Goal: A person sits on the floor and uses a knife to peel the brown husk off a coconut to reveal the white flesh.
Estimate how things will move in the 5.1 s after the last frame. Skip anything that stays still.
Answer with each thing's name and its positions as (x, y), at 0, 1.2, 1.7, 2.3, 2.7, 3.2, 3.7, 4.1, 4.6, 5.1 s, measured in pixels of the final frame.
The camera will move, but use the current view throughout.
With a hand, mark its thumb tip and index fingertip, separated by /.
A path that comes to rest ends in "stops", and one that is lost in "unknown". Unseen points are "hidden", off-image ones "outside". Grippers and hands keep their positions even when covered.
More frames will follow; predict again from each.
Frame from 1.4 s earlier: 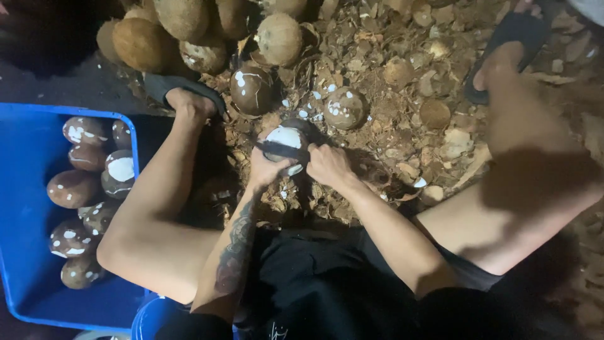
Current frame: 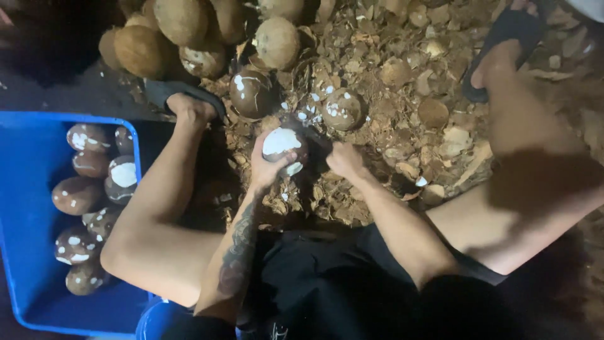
large dark knife: (313, 138) (295, 133) (292, 133) (287, 153) (295, 135) (292, 138) (298, 130) (307, 136) (289, 131) (300, 133)
left hand: (296, 157)/(272, 132) (295, 159)/(273, 132) (296, 161)/(274, 134) (297, 162)/(275, 133) (295, 161)/(274, 133) (294, 154)/(273, 130) (293, 159)/(272, 129) (291, 160)/(273, 130) (294, 160)/(254, 128) (293, 149)/(272, 135)
right hand: (330, 161)/(330, 159) (318, 155)/(319, 152) (314, 155)/(313, 150) (312, 161)/(308, 153) (314, 157)/(313, 156) (312, 154)/(311, 151) (316, 154)/(316, 154) (318, 160)/(320, 159) (301, 159)/(302, 145) (314, 166)/(318, 154)

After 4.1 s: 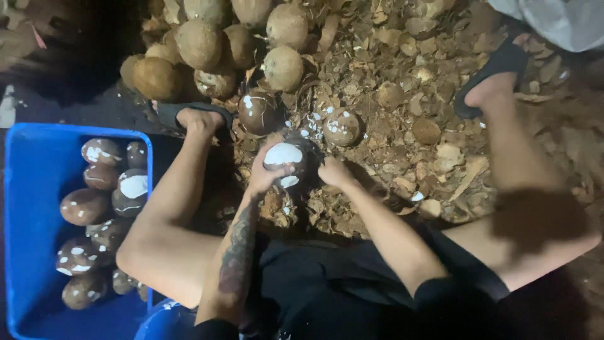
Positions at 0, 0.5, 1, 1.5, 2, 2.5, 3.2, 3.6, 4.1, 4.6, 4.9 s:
large dark knife: (310, 151) (294, 143) (303, 146) (293, 157) (306, 152) (296, 152) (295, 153) (312, 150) (298, 156) (296, 151) (304, 146)
left hand: (295, 170)/(278, 144) (298, 169)/(261, 141) (297, 160)/(277, 149) (294, 162)/(274, 152) (293, 159)/(265, 154) (295, 161)/(268, 156) stops
right hand: (320, 173)/(322, 173) (305, 169)/(305, 157) (316, 177)/(320, 166) (313, 182)/(319, 167) (317, 183)/(326, 173) (312, 178)/(320, 168) (311, 181)/(319, 170) (326, 177)/(330, 177) (317, 181)/(322, 170) (316, 173)/(319, 164) (316, 170)/(320, 168)

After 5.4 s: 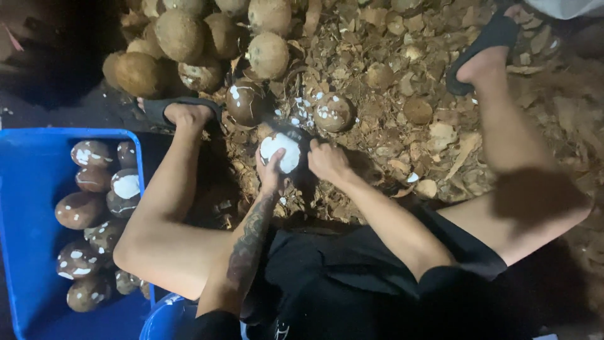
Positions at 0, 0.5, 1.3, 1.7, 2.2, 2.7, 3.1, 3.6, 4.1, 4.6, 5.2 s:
partly peeled coconut: (280, 153) (280, 149) (267, 148) (266, 153) (271, 156) (275, 154) stops
large dark knife: (294, 134) (310, 137) (303, 132) (285, 140) (274, 144) (283, 140) (299, 140) (302, 145) (294, 140) (297, 139) (304, 129)
left hand: (285, 147)/(263, 141) (280, 143)/(263, 141) (250, 137)/(264, 140) (258, 140)/(249, 146) (262, 137)/(253, 146) (266, 140)/(262, 152) (268, 141)/(265, 155) (268, 144)/(265, 156) (267, 136)/(269, 142) (278, 141)/(265, 146) (268, 139)/(259, 148)
right hand: (307, 161)/(312, 150) (318, 159)/(323, 157) (309, 167)/(313, 162) (292, 167)/(301, 171) (286, 171)/(297, 174) (293, 162)/(302, 162) (304, 154)/(308, 167) (306, 153)/(308, 166) (294, 161)/(305, 167) (300, 159)/(309, 160) (312, 152)/(318, 158)

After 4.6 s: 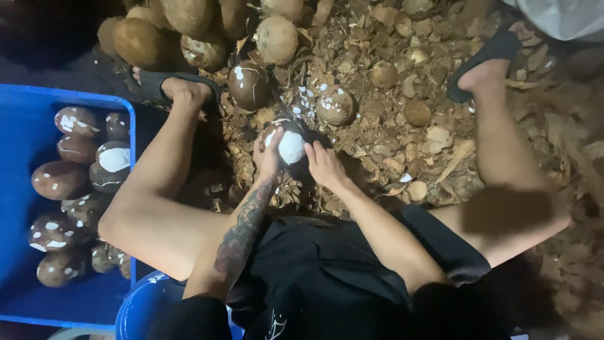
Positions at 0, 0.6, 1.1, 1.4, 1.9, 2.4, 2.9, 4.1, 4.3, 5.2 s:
large dark knife: (301, 128) (308, 119) (307, 127) (279, 130) (289, 129) (309, 137) (308, 133) (288, 131) (304, 118) (306, 125)
left hand: (282, 128)/(266, 133) (273, 125)/(261, 134) (275, 126)/(254, 127) (272, 129)/(256, 128) (272, 129)/(256, 128) (270, 129)/(254, 129) (268, 128)/(254, 129) (286, 134)/(262, 124) (288, 135)/(262, 124) (298, 144)/(271, 122)
right hand: (303, 149)/(310, 151) (315, 143)/(319, 150) (313, 149)/(316, 159) (292, 155)/(297, 150) (297, 150)/(298, 155) (315, 152)/(311, 167) (312, 150)/(312, 164) (298, 153)/(301, 152) (308, 146)/(311, 152) (306, 142)/(310, 150)

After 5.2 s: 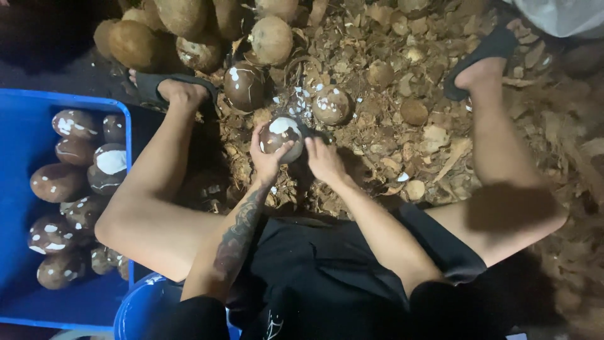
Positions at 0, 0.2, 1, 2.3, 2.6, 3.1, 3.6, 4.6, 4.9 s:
partly peeled coconut: (281, 140) (282, 138) (279, 139) (275, 135) (278, 136) (279, 133) (278, 140) (283, 160) (275, 153)
large dark knife: (301, 125) (294, 123) (301, 116) (291, 122) (269, 127) (276, 129) (293, 128) (315, 100) (302, 116)
left hand: (294, 143)/(266, 122) (294, 141)/(267, 121) (287, 138)/(262, 122) (292, 140)/(261, 120) (280, 144)/(258, 125) (283, 139)/(261, 120) (274, 128)/(265, 123) (245, 136)/(282, 140) (221, 138)/(268, 134)
right hand: (301, 141)/(305, 149) (301, 145)/(305, 144) (306, 142)/(310, 151) (300, 157)/(304, 149) (292, 158)/(297, 153) (297, 159)/(300, 147) (298, 155)/(303, 153) (305, 146)/(307, 142) (314, 159)/(320, 159)

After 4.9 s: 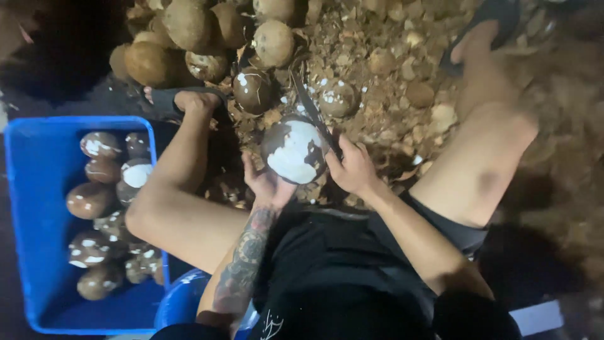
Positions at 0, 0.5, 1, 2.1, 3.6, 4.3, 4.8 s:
partly peeled coconut: (294, 151) (305, 156) (290, 150) (292, 150) (282, 154) (290, 163) (292, 181)
large dark knife: (314, 115) (308, 153) (294, 168) (299, 173) (336, 112) (293, 178) (332, 112)
left hand: (245, 144)/(286, 135) (273, 145)/(298, 136) (260, 150)/(279, 144) (257, 152)/(283, 138) (244, 153)/(277, 133) (257, 171)/(279, 154) (247, 176)/(267, 161)
right hand: (330, 153)/(335, 153) (341, 170)/(340, 157) (326, 166)/(328, 152) (331, 159)/(334, 155) (355, 145)/(357, 155) (330, 176)/(329, 161) (358, 146)/(363, 141)

